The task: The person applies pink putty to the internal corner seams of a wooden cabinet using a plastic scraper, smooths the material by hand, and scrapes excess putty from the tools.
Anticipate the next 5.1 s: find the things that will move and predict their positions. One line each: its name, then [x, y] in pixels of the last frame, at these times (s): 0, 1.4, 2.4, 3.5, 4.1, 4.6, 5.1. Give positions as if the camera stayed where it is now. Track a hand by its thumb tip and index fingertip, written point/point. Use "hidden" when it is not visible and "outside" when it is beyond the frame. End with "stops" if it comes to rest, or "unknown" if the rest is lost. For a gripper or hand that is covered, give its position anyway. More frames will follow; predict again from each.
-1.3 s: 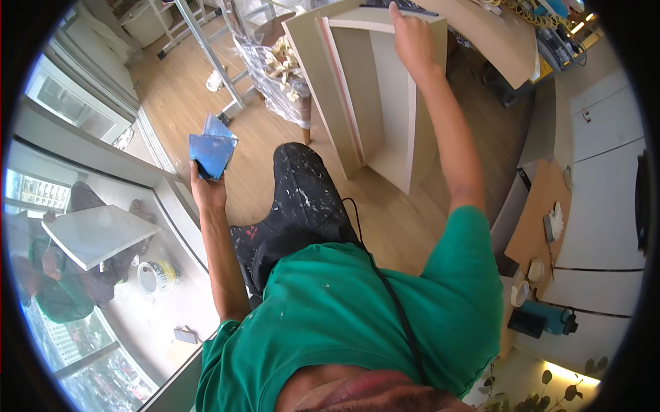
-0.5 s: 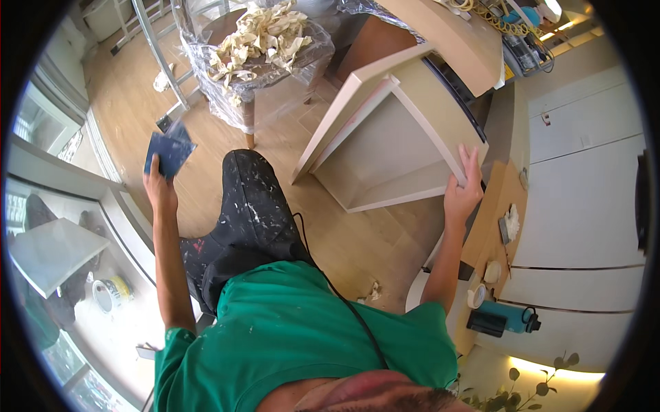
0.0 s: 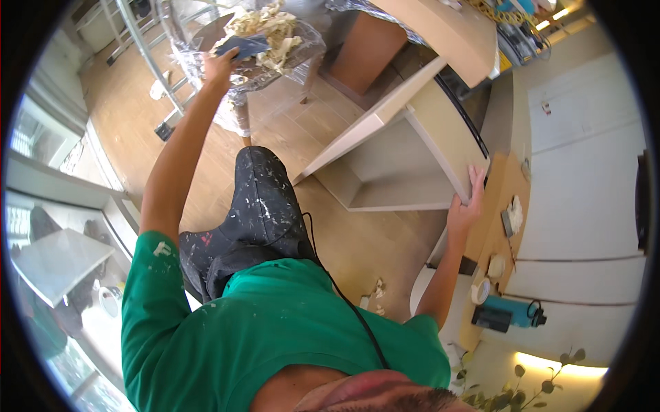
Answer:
beige wooden drawer: [397, 146] [408, 156] [406, 190] [418, 180] [416, 173] [373, 190] [362, 188]
blue scraper with dark grip: [240, 47] [251, 68] stops
left hand: [236, 50]/[221, 46] [324, 104]/[320, 71] [445, 263]/[467, 223] [370, 174]/[362, 171] [372, 177]/[366, 172] [339, 182]/[328, 198] [336, 184]/[332, 183]
right hand: [464, 191]/[483, 167] [454, 108]/[472, 78] [470, 180]/[506, 139] [475, 169]/[540, 187] [467, 199]/[479, 198] [415, 156]/[435, 158] [387, 147]/[405, 152]

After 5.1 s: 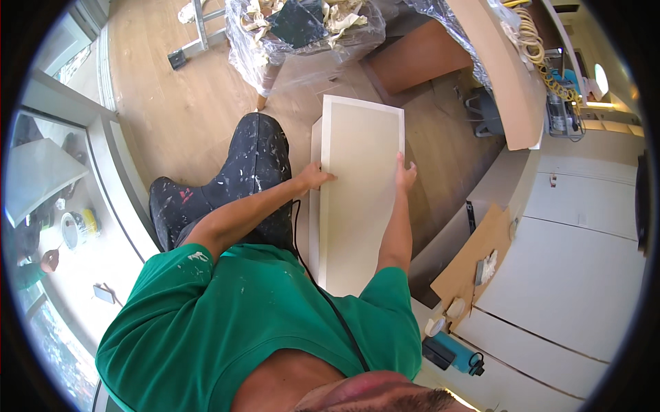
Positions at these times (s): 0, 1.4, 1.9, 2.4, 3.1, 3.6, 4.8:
beige wooden drawer: [360, 185] [361, 204] [361, 201] [361, 199] [359, 205] [356, 216] [355, 196]
left hand: [338, 175]/[333, 171] [327, 209]/[316, 208] [329, 101]/[324, 102] [329, 105]/[322, 109] [327, 126]/[321, 130] [322, 243]/[318, 243] [227, 98]/[234, 95]
right hand: [399, 153]/[413, 164] [385, 254]/[403, 260] [386, 256]/[403, 263] [387, 254]/[404, 261] [382, 254]/[402, 262] [383, 251]/[403, 260] [344, 208]/[358, 202]

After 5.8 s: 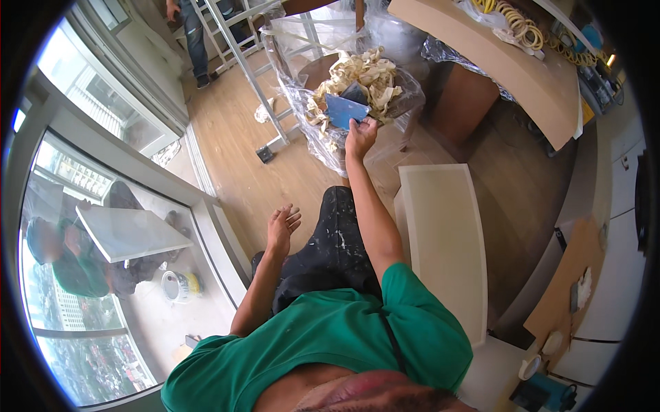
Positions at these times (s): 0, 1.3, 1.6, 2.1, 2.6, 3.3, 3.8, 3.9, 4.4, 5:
blue scraper with dark grip: [345, 111] [235, 205] [249, 199] [228, 187] [225, 182] [238, 183] [235, 180] [234, 178] [229, 177] [203, 174]
blue scraper with white-taped grip: [354, 94] [358, 97] [302, 122] [256, 150] [245, 156] [257, 138] [247, 141] [250, 150] [240, 123] [260, 178]
left hand: [286, 207]/[292, 204] [217, 202]/[227, 196] [228, 189]/[240, 185] [208, 177]/[218, 169] [206, 174]/[216, 168] [221, 174]/[232, 174] [215, 167]/[226, 165] [216, 168]/[226, 165] [208, 165]/[219, 163] [189, 177]/[197, 171]
right hand: [349, 118]/[362, 117] [372, 92]/[371, 81] [287, 116]/[287, 91] [252, 159]/[250, 129] [245, 163]/[238, 132] [255, 147]/[251, 116] [245, 147]/[239, 120] [250, 157]/[244, 128] [233, 130]/[232, 99] [259, 179]/[255, 152]

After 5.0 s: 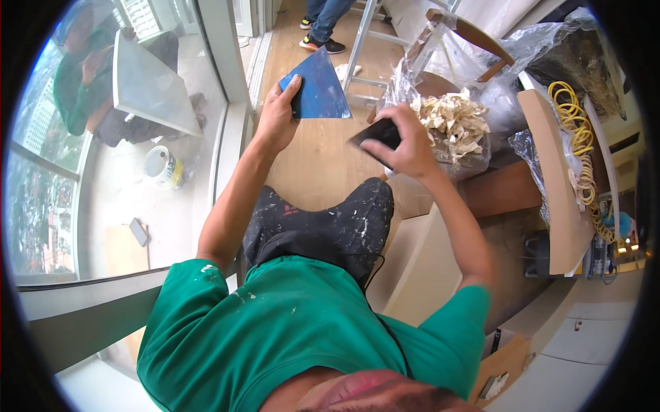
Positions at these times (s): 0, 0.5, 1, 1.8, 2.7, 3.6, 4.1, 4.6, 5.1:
blue scraper with dark grip: [317, 89] [296, 144] [303, 175] [333, 140] [330, 148] [339, 155] [346, 158] [354, 155] [361, 164]
blue scraper with white-taped grip: [376, 138] [363, 126] [338, 145] [317, 174] [398, 155] [401, 166] [400, 168] [379, 189] [364, 209]
left hand: [301, 79]/[311, 80] [321, 147]/[314, 152] [344, 176]/[334, 180] [334, 156]/[338, 167] [314, 135]/[322, 139] [325, 136]/[332, 145] [334, 138]/[340, 147] [347, 136]/[346, 148] [365, 143]/[356, 156]
right hand: [372, 137]/[387, 115] [377, 118]/[374, 109] [352, 127]/[355, 123] [326, 157]/[328, 156] [402, 166]/[393, 158] [392, 185]/[390, 172] [390, 183]/[386, 173] [377, 194]/[374, 180] [371, 207]/[366, 196]

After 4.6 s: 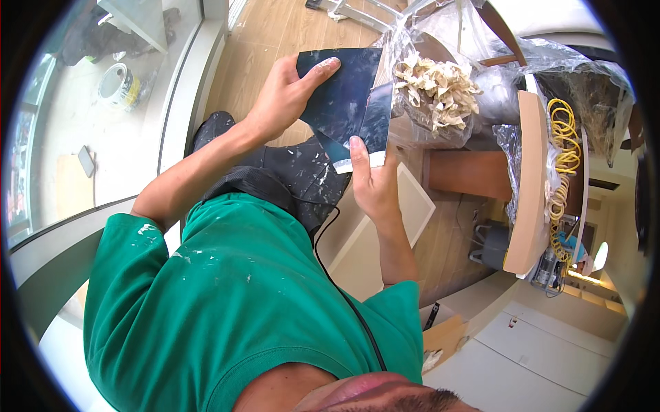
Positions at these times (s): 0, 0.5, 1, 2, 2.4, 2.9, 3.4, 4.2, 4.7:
blue scraper with dark grip: [338, 91] [346, 102] [327, 56] [376, 90] [381, 102] [391, 142] [355, 53] [395, 143] [393, 144]
blue scraper with white-taped grip: [359, 136] [334, 155] [389, 137] [386, 161] [387, 164] [392, 175] [387, 140] [376, 104] [370, 84]
left hand: [337, 67]/[329, 81] [359, 79]/[341, 92] [315, 30]/[325, 39] [384, 77]/[368, 84] [392, 91]/[377, 91] [404, 139]/[395, 128] [365, 38]/[363, 45] [404, 138]/[393, 132] [406, 134]/[394, 130]
right hand: [356, 142]/[354, 125] [344, 154]/[339, 141] [407, 139]/[394, 116] [384, 125]/[352, 138] [378, 118]/[352, 134] [361, 125]/[348, 137] [379, 105]/[356, 129] [352, 114]/[348, 125] [382, 105]/[360, 104]

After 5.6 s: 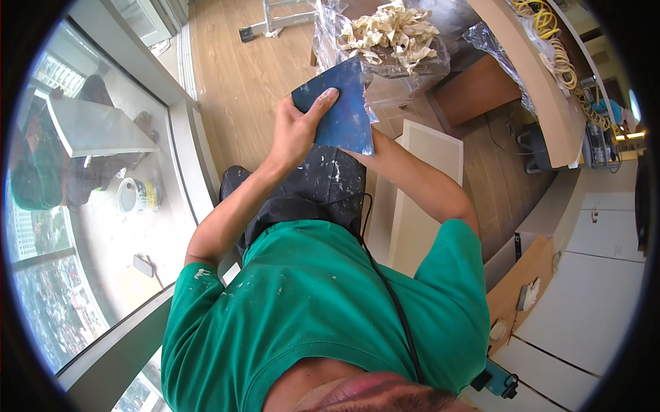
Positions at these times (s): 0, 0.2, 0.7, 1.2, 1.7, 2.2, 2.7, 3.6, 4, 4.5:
blue scraper with dark grip: [338, 107] [340, 109] [320, 99] [315, 97] [286, 82] [299, 93] [262, 88] [274, 94] [277, 87] [284, 83]
blue scraper with white-taped grip: [370, 113] [374, 114] [362, 88] [346, 66] [365, 79] [393, 57] [363, 65] [374, 71] [369, 86] [353, 95]
left hand: [334, 93]/[337, 99] [339, 94]/[343, 101] [310, 82]/[318, 86] [291, 82]/[302, 80] [266, 74]/[278, 68] [280, 79]/[294, 77] [276, 92]/[281, 91] [249, 91]/[261, 85] [255, 81]/[270, 74] [258, 77]/[274, 74]
right hand: [324, 91]/[304, 94] [339, 88]/[315, 90] [334, 76]/[312, 75] [354, 67]/[336, 70] [378, 96]/[363, 88] [425, 62]/[406, 53] [389, 63]/[374, 58] [388, 81]/[375, 80] [373, 107]/[367, 94] [355, 108]/[348, 98]

